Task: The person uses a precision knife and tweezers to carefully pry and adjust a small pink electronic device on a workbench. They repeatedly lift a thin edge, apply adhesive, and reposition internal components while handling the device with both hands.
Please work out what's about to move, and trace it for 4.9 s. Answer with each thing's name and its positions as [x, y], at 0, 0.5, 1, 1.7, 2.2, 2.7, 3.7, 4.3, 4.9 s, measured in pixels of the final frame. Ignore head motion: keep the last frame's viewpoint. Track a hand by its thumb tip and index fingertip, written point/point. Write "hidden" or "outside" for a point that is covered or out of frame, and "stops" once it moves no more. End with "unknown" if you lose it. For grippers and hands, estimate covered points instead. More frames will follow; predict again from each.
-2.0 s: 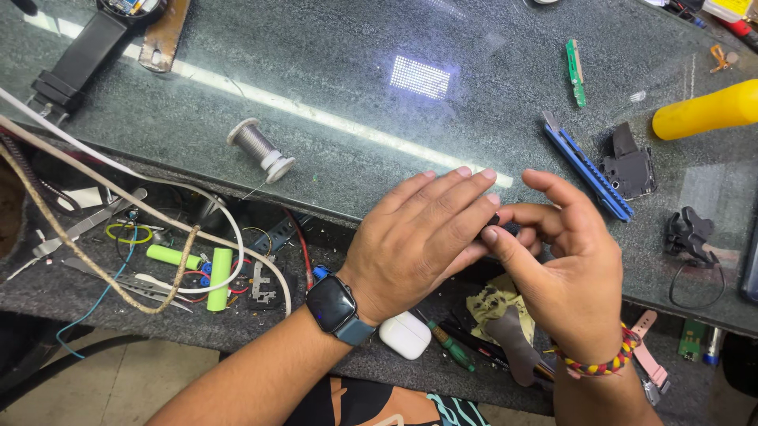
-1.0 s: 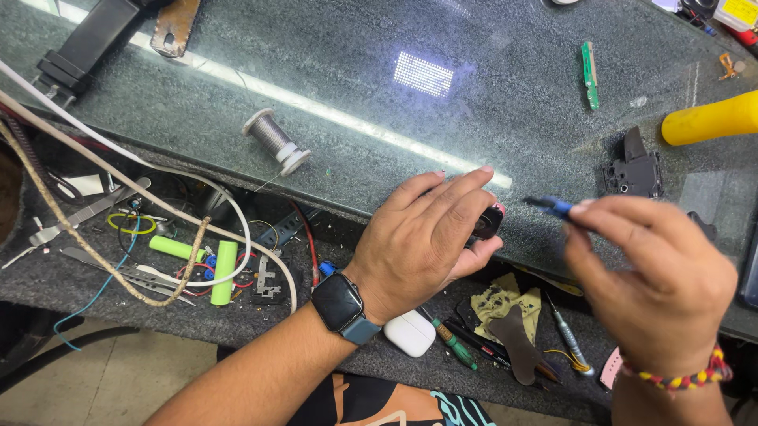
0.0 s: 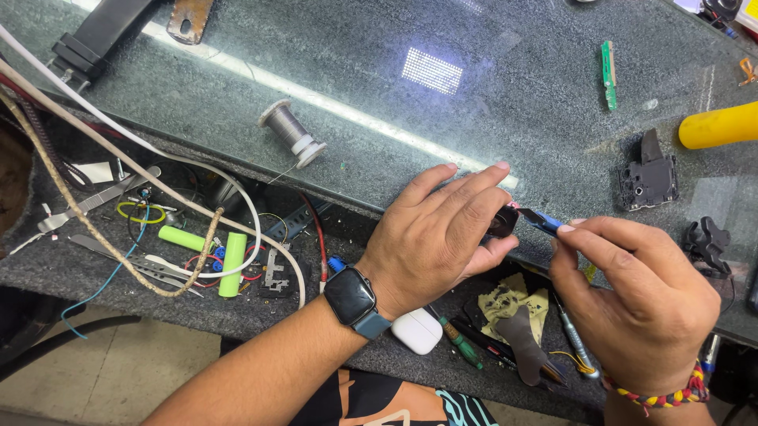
small pink smartwatch body: [503, 219] [505, 216] [502, 223] [507, 228] [512, 240] [510, 237] [507, 230] [516, 239] [507, 206]
blue utility knife: [559, 228] [540, 224] [546, 241] [530, 235] [576, 259] [563, 252] [571, 253] [564, 260] [593, 225]
left hand: [514, 241]/[503, 196] [509, 241]/[502, 197] [508, 246]/[504, 190] [503, 248]/[502, 211] [501, 252]/[507, 217] [485, 231]/[509, 201] [487, 226]/[510, 199] [508, 233]/[518, 213] [503, 224]/[514, 180]
right hand: [556, 242]/[570, 226] [552, 247]/[554, 222] [546, 254]/[546, 225] [539, 241]/[540, 233] [538, 257]/[545, 236] [535, 240]/[547, 226] [536, 247]/[544, 234] [523, 266]/[530, 247] [556, 241]/[573, 223]

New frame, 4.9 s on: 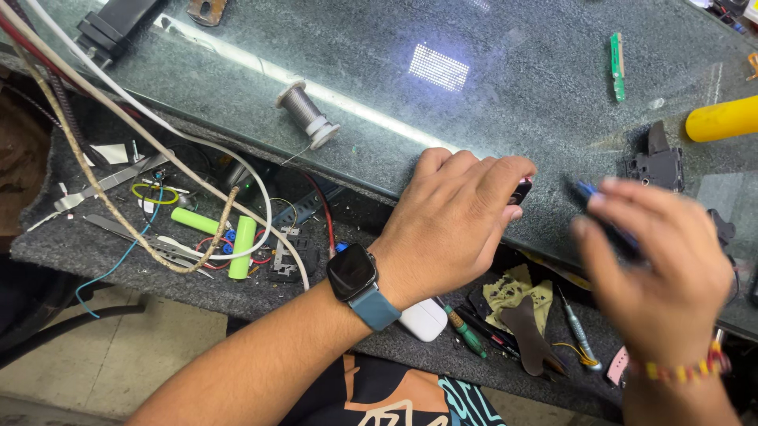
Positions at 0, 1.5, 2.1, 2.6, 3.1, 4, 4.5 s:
blue utility knife: [606, 213] [633, 220] [633, 220] [633, 220] [633, 220] [633, 220] [624, 211]
yellow squeeze bottle: [724, 120] [724, 120] [734, 155] [710, 173] [727, 168] outside outside
left hand: [516, 210]/[529, 165] [512, 213]/[540, 166] [512, 216]/[537, 153] [512, 216]/[541, 149] [515, 216]/[519, 185] [520, 207]/[525, 179] [508, 208]/[533, 172]
right hand: [568, 228]/[586, 210] [717, 290]/[721, 272] [702, 174]/[749, 154] [694, 200]/[706, 178] [706, 201]/[715, 180] [717, 199]/[728, 184] [602, 206]/[620, 181]

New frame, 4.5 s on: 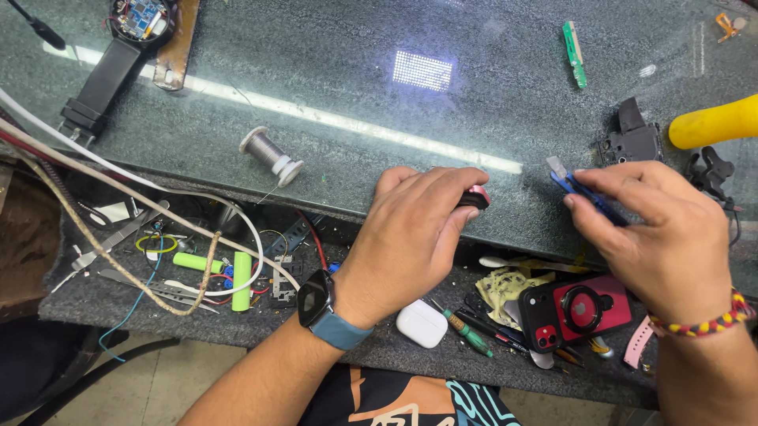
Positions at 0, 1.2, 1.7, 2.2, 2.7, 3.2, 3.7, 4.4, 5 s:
small pink smartwatch body: [474, 198] [471, 205] [481, 208] [486, 207] [492, 211] [495, 210] [496, 212] [497, 213] [496, 224]
blue utility knife: [591, 199] [537, 212] [517, 211] [547, 224] [548, 231] [549, 238] [550, 244] [528, 242] [510, 241]
left hand: [469, 214]/[484, 178] [470, 219]/[481, 183] [475, 223]/[486, 190] [470, 219]/[490, 187] [460, 225]/[492, 192] [460, 228]/[491, 193] [463, 229]/[490, 192] [483, 223]/[500, 194] [468, 228]/[476, 228]
right hand: [572, 196]/[584, 170] [529, 225]/[529, 205] [520, 220]/[525, 194] [513, 225]/[507, 200] [511, 223]/[504, 201] [508, 226]/[504, 201] [512, 230]/[508, 204] [526, 233]/[522, 207] [526, 267]/[508, 239]

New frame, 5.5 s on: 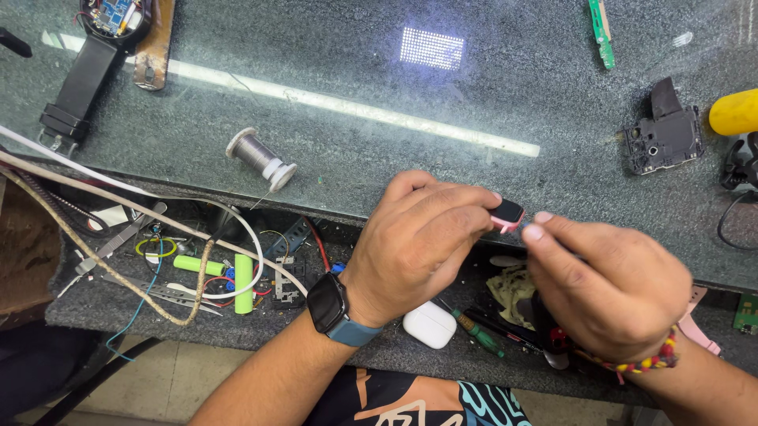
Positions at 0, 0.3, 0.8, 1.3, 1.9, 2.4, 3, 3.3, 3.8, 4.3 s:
small pink smartwatch body: [505, 215] [513, 206] [515, 201] [518, 204] [520, 204] [526, 209] [520, 213] [514, 216] [508, 219] [501, 219]
blue utility knife: [522, 233] [538, 231] [565, 228] [595, 224] [593, 229] [592, 232] [587, 245] [583, 250] [582, 252] [571, 252]
left hand: [479, 227]/[486, 219] [489, 219]/[501, 199] [481, 218]/[506, 197] [479, 218]/[501, 203] [490, 221]/[508, 204] [493, 221]/[509, 200] [492, 228]/[509, 212] [486, 233]/[507, 216] [488, 237]/[505, 219] [511, 242]/[497, 214]
right hand: [537, 245]/[532, 231] [540, 219]/[542, 203] [544, 211]/[544, 196] [554, 214]/[550, 190] [550, 217]/[548, 194] [560, 231]/[555, 201] [554, 239]/[549, 212] [546, 242]/[541, 215] [546, 243]/[538, 216] [534, 239]/[530, 216]

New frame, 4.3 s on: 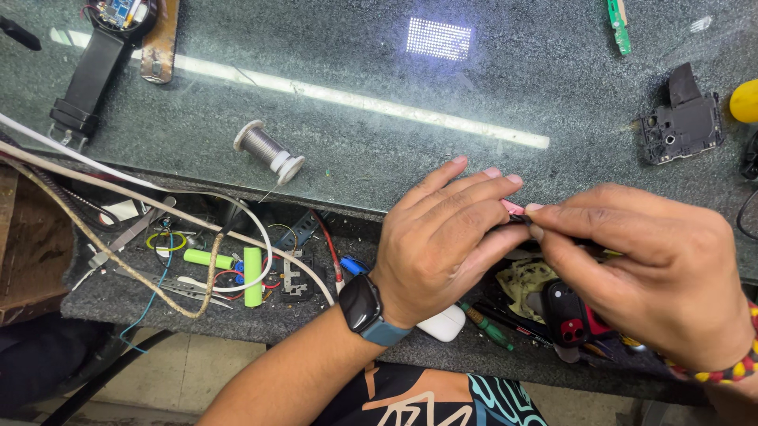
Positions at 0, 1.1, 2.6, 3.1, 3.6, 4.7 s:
small pink smartwatch body: [513, 212] [505, 191] [506, 203] [506, 193] [497, 190] [492, 186]
blue utility knife: [586, 245] [571, 208] [563, 242] [583, 236] [584, 227] [575, 218]
left hand: [524, 235]/[509, 206] [503, 211]/[511, 131] [493, 212]/[517, 169] [513, 212]/[493, 174] [510, 218]/[508, 191] [509, 208]/[498, 177]
right hand: [547, 232]/[543, 208] [535, 201]/[534, 181] [525, 216]/[528, 198] [545, 216]/[545, 198] [547, 217]/[537, 196] [531, 210]/[528, 189]

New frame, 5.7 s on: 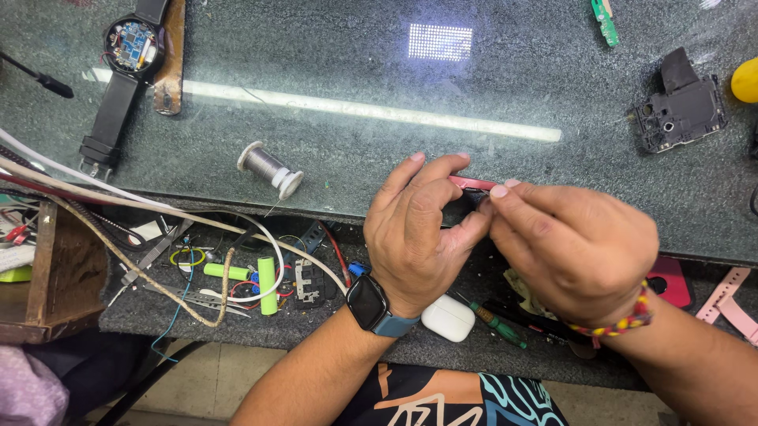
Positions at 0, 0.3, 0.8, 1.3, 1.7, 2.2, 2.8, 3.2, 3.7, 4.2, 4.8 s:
blue utility knife: [553, 213] [553, 214] [556, 206] [541, 211] [536, 217] hidden hidden hidden hidden [547, 219] [537, 195]
left hand: [492, 195]/[458, 186] [496, 203]/[459, 187] [500, 215]/[460, 204] [486, 218]/[467, 194] [490, 211]/[477, 178] [501, 206]/[470, 193] [493, 203]/[464, 192] [490, 205]/[464, 193] [493, 208]/[466, 196] stops
right hand: [497, 212]/[499, 187] [513, 208]/[504, 187] [511, 216]/[504, 196] [504, 217]/[493, 192] [504, 219]/[501, 197] [503, 221]/[503, 199] [499, 212]/[494, 195] [502, 221]/[496, 198] [496, 218]/[491, 192] [509, 226]/[505, 202] [503, 212]/[499, 190]

